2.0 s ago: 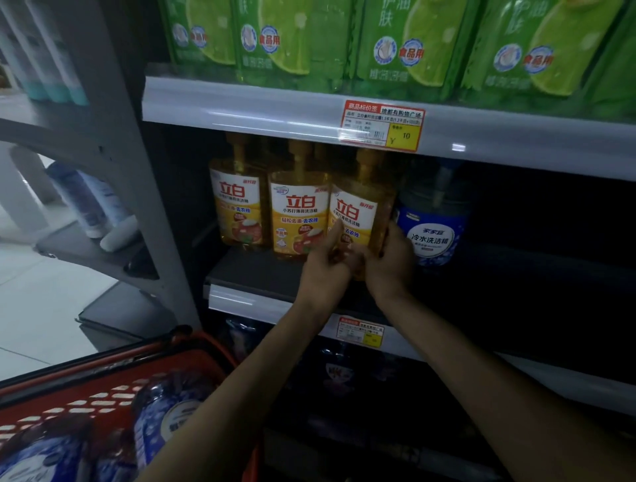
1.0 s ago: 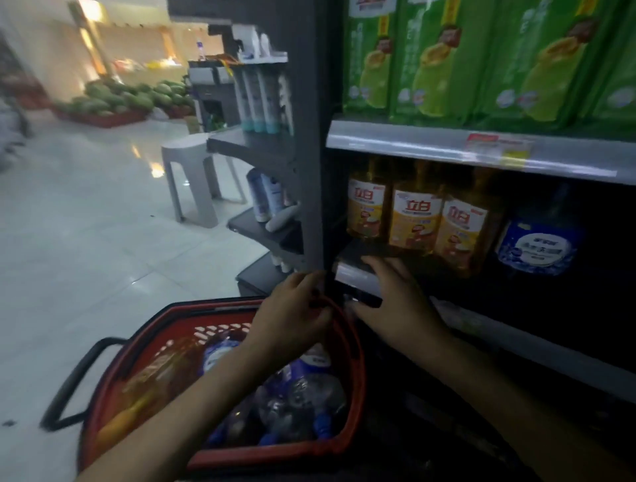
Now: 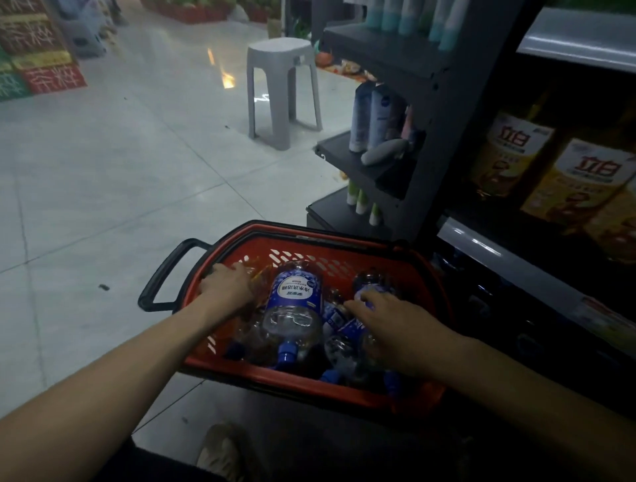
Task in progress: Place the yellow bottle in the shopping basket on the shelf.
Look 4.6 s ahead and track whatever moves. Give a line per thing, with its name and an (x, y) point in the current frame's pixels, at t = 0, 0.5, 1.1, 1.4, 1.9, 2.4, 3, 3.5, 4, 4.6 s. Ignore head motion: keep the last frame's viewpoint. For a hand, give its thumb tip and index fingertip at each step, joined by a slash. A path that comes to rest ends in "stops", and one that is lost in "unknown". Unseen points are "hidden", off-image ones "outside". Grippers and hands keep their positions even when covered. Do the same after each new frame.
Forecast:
yellow dish soap pump bottle: (248, 286) (225, 287) (337, 257) (407, 249) (463, 219) (455, 236) (541, 221) (530, 195) (529, 168) (524, 167)
left hand: (250, 313)/(229, 268) (255, 285)/(232, 266) (331, 228)/(343, 255) (354, 201)/(368, 237) (505, 246)/(464, 227) (461, 223)/(452, 209) (543, 254)/(536, 200) (533, 223)/(522, 160) (515, 181)/(494, 151) (522, 182)/(513, 147)
right hand: (360, 337)/(341, 295) (376, 336)/(359, 287) (354, 295)/(367, 230) (400, 295)/(411, 241) (453, 249)/(464, 238) (469, 290)/(488, 220) (482, 268)/(508, 245) (492, 212)/(547, 183) (493, 201)/(537, 177) (495, 197)/(525, 178)

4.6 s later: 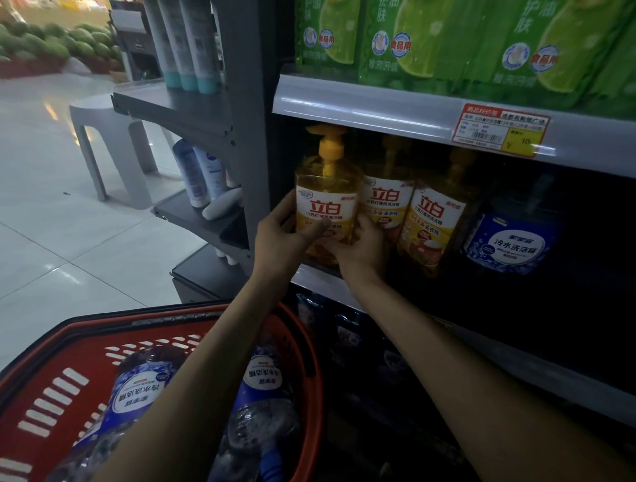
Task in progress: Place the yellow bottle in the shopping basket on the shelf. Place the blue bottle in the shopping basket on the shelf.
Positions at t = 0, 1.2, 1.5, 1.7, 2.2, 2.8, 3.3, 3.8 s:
left hand: (325, 223)/(312, 191) (250, 340)/(237, 284) (172, 460)/(174, 397) outside outside outside/(133, 438) (268, 407)/(235, 359) (272, 412)/(254, 407)
right hand: (319, 236)/(340, 213) (308, 356)/(303, 303) (282, 410)/(278, 362) (276, 440)/(280, 401) (287, 447)/(307, 429) (256, 479)/(270, 445) (299, 475)/(279, 410) (342, 454)/(324, 396)

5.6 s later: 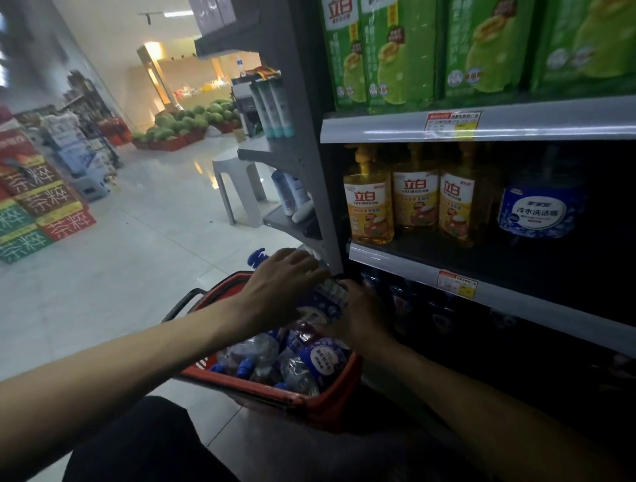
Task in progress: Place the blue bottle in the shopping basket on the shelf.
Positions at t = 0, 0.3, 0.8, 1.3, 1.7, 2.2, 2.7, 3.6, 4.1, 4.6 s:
clear pump bottle with blue label: (316, 296) (344, 281) (407, 268) (554, 290) outside outside outside outside (633, 201) (633, 201)
left hand: (304, 312)/(328, 270) (325, 298)/(292, 257) (414, 287)/(402, 276) (567, 337)/(564, 301) outside outside/(635, 209) outside/(623, 206) outside/(628, 212) outside/(632, 253) (529, 306)/(527, 238)
right hand: (305, 326)/(329, 287) (343, 319)/(362, 286) (411, 315)/(431, 274) (573, 339)/(601, 298) outside outside (635, 234)/outside outside outside (555, 280)/(604, 250)

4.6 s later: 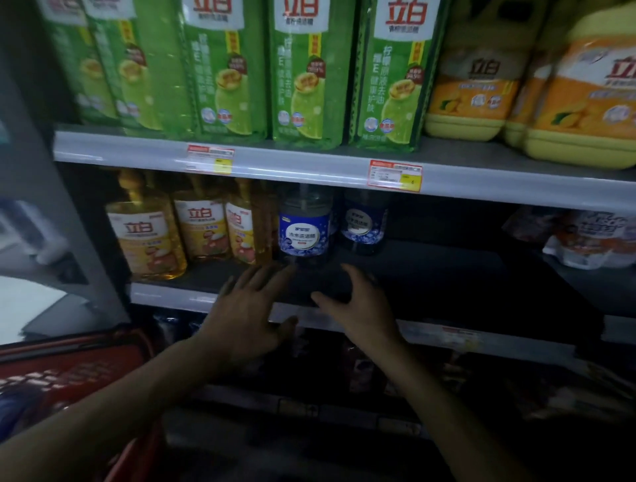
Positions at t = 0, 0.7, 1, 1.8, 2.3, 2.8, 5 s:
clear pump bottle with blue label: outside outside outside outside outside outside (200, 325)
left hand: (295, 319)/(293, 259) (109, 417)/(112, 356) outside/(50, 423) outside outside outside (182, 397)/(180, 339)
right hand: (314, 291)/(341, 262) (183, 363)/(197, 294) (135, 423)/(130, 358) (12, 447)/outside outside outside (203, 380)/(214, 304)

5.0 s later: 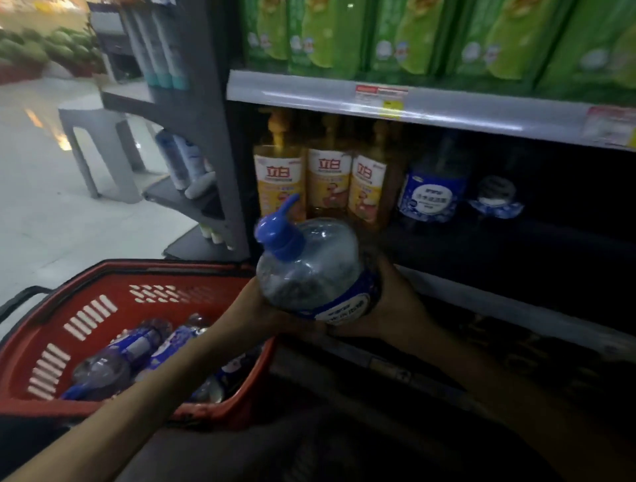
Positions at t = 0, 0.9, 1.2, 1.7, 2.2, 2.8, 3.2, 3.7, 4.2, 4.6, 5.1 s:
clear pump bottle with blue label: (318, 273) (498, 228) (509, 212) (500, 198) (491, 197) stops
left hand: (328, 335)/(331, 282) (477, 264)/(471, 225) (491, 243)/(488, 204) (499, 225)/(483, 193) (489, 226)/(472, 200) (454, 253)/(446, 215) (346, 300)/(345, 248) (216, 389)/(212, 357) (195, 399)/(181, 410) (188, 395)/(189, 383) (175, 375)/(170, 352)
right hand: (336, 323)/(348, 255) (479, 265)/(516, 229) (479, 251)/(526, 218) (475, 230)/(515, 211) (477, 233)/(512, 210) (462, 260)/(487, 222) (370, 293)/(378, 242) (272, 363)/(245, 324) (291, 399)/(276, 380) (258, 430)/(270, 398) (221, 408)/(234, 385)

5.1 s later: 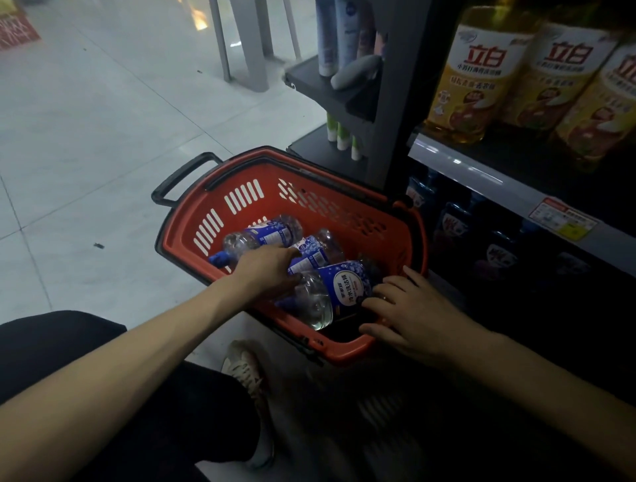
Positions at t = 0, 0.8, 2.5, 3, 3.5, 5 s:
clear pump bottle with blue label: (333, 293) (322, 287) (509, 199) outside outside outside
left hand: (305, 271)/(300, 249) (271, 256)/(266, 243) (518, 232)/(495, 197) outside outside outside
right hand: (361, 325)/(362, 303) (321, 313)/(289, 284) (532, 235)/(539, 187) unknown

